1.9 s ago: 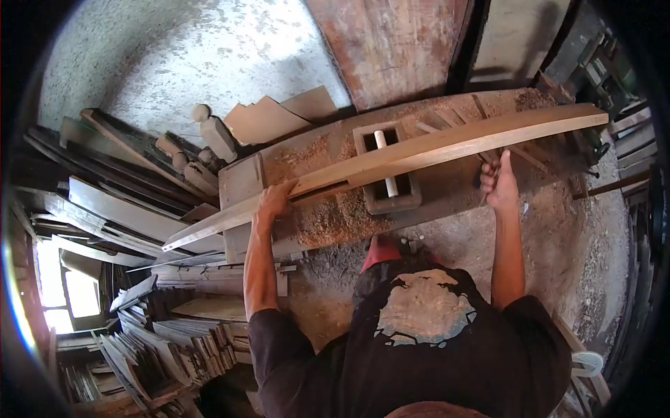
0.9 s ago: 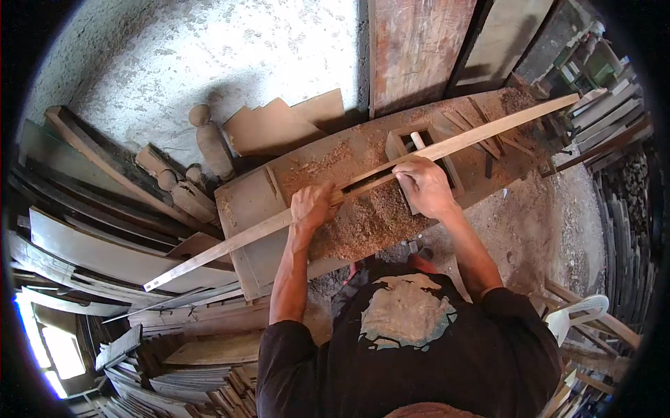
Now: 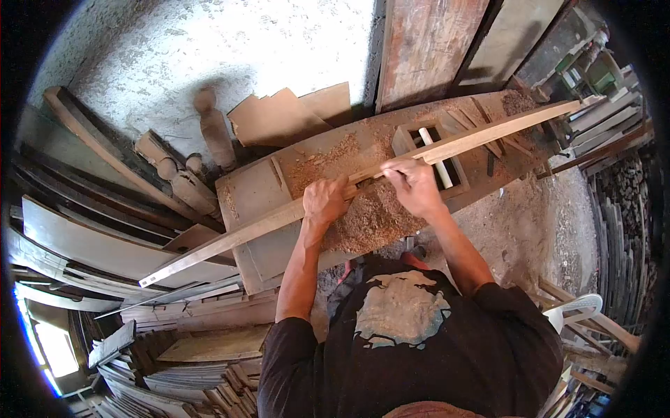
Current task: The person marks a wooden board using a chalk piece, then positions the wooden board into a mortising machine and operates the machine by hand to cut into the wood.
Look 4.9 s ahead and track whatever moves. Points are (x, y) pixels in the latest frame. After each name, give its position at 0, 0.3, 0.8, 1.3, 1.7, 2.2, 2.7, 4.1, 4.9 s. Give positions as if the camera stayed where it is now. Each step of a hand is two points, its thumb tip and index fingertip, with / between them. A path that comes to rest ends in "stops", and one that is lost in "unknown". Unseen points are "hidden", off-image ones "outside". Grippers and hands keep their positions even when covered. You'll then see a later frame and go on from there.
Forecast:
thin pale stick tool: (385, 172) (388, 172) (394, 171) (403, 168) (411, 166) (372, 175) (367, 185) hidden hidden
right hand: (385, 175)/(382, 176) (373, 180)/(372, 181) (395, 172)/(392, 172) (373, 184)/(371, 185) (419, 161)/(418, 165) (374, 176)/(371, 173) (370, 190)/(368, 183) (377, 186)/(375, 185) (377, 181)/(377, 185)

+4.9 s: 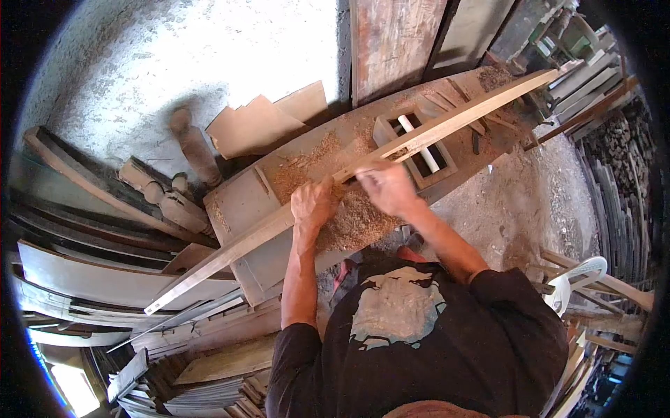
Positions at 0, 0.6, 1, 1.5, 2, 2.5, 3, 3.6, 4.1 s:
long wooden board with a slot: (406, 141) (408, 139) (409, 140) (408, 141) (408, 142) (408, 163) (436, 149) (422, 157) (420, 160)
thin pale stick tool: hidden (403, 155) (391, 159) (379, 166) (399, 161) (452, 174) (475, 157) hidden hidden
left hand: (334, 195)/(327, 185) (328, 195)/(326, 184) (331, 194)/(326, 184) (330, 196)/(329, 183) (330, 198)/(327, 191) (343, 215)/(349, 189) (326, 224)/(317, 208) (319, 216)/(307, 207) (319, 225)/(310, 211)
right hand: (361, 175)/(362, 179) (404, 156)/(401, 152) (393, 160)/(390, 158) (375, 168)/(372, 170) (392, 172)/(391, 171) (446, 172)/(438, 172) (467, 145)/(462, 155) (476, 137)/(467, 140) (480, 141)/(472, 143)

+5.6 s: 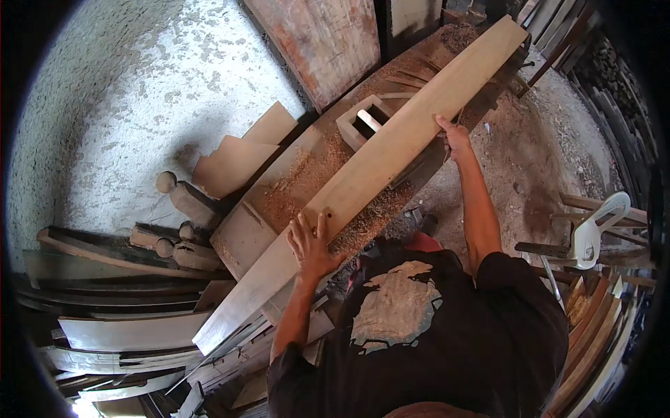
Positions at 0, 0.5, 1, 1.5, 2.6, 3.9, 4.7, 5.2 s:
long wooden board with a slot: (389, 153) (367, 157) (362, 163) stops
thin pale stick tool: (454, 131) (457, 101) (342, 193) (327, 210) (312, 223) (326, 210) (329, 208) (317, 217)
left hand: (337, 246)/(322, 213) (297, 244)/(301, 211) (303, 243)/(300, 217) (302, 242)/(299, 217) stops
right hand: (436, 116)/(440, 125) (449, 106)/(442, 113) (334, 198)/(335, 193) (318, 219)/(322, 216) (314, 232)/(310, 231) (323, 219)/(322, 218) (323, 214)/(322, 214) (313, 224)/(310, 218)

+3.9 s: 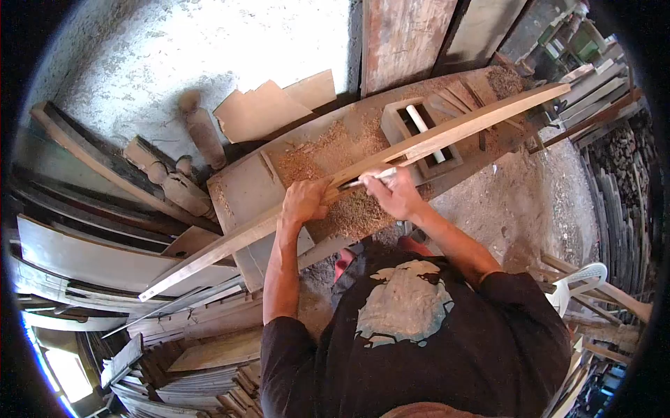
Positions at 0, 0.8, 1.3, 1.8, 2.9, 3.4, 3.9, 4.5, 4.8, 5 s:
long wooden board with a slot: (408, 148) (408, 148) (407, 148) (408, 149) (442, 151) (427, 145) (423, 142) (424, 151) (411, 147) (412, 146)
thin pale stick tool: (373, 178) (381, 175) (362, 181) (352, 185) (487, 161) (491, 139) (492, 135) (489, 145) (483, 142) (484, 141)
left hand: (322, 206)/(330, 181) (321, 205)/(329, 178) (324, 203)/(330, 178) (322, 205)/(331, 179) (314, 224)/(314, 205) (316, 207)/(303, 194) (317, 204)/(305, 191) (318, 210)/(303, 184) (327, 222)/(315, 179) (310, 213)/(320, 186)
right hand: (368, 184)/(365, 185) (374, 178)/(371, 179) (355, 187)/(354, 181) (354, 195)/(352, 192) (486, 140)/(479, 147) (507, 119)/(492, 123) (500, 118)/(489, 126) (495, 123)/(489, 129) (478, 117)/(479, 128) (478, 117)/(480, 129)

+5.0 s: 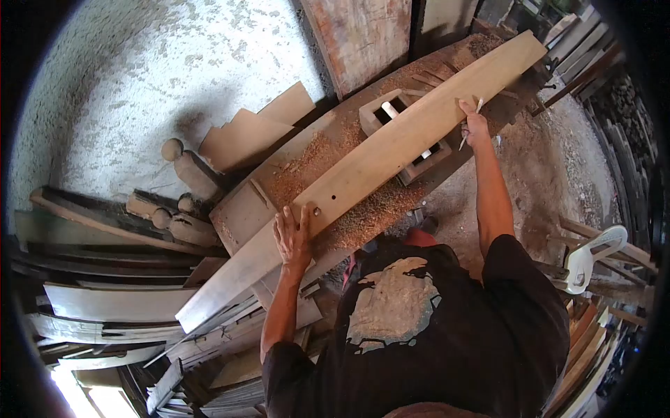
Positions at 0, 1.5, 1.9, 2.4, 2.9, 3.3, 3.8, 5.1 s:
thin pale stick tool: (471, 124) (381, 168) (390, 161) (384, 169) (342, 201) (336, 203) (477, 139) hidden
left hand: (303, 233)/(306, 208) (288, 240)/(296, 212) (288, 240)/(296, 212) (287, 241)/(296, 213) (287, 243)/(296, 214) (287, 245)/(296, 216) (292, 245)/(298, 213) (307, 226)/(293, 210)
right hand: (460, 99)/(464, 112) (382, 177)/(381, 173) (381, 158)/(385, 161) (379, 169)/(377, 168) (337, 203)/(335, 201) (331, 215)/(330, 211) (468, 132)/(460, 136) (489, 99)/(475, 109)

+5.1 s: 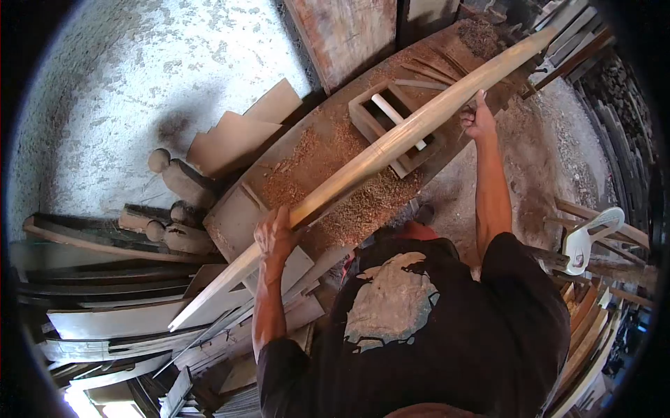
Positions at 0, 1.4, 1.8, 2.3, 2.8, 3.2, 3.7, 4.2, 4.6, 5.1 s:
long wooden board with a slot: (387, 149) (392, 157) (381, 149) (377, 148) (375, 152) (376, 151) (377, 148) (387, 144) (413, 137) (421, 143)
thin pale stick tool: hidden hidden (491, 96) (377, 168) (318, 207) (327, 205) (366, 176) (365, 183) (489, 125) (486, 121)
left hand: (302, 229)/(286, 213) (314, 234)/(310, 207) (288, 243)/(293, 210) (286, 238)/(291, 209) (286, 240)/(291, 212) (288, 241)/(292, 212) (290, 242)/(292, 215) (287, 237)/(295, 209) (306, 242)/(306, 215) (330, 254)/(312, 217)
right hand: (482, 87)/(468, 97) (464, 99)/(466, 105) (482, 86)/(476, 96) (378, 170)/(376, 168) (312, 213)/(314, 209) (321, 209)/(324, 204) (350, 185)/(354, 178) (367, 167)/(363, 181) (481, 108)/(474, 120) (473, 103)/(469, 108)

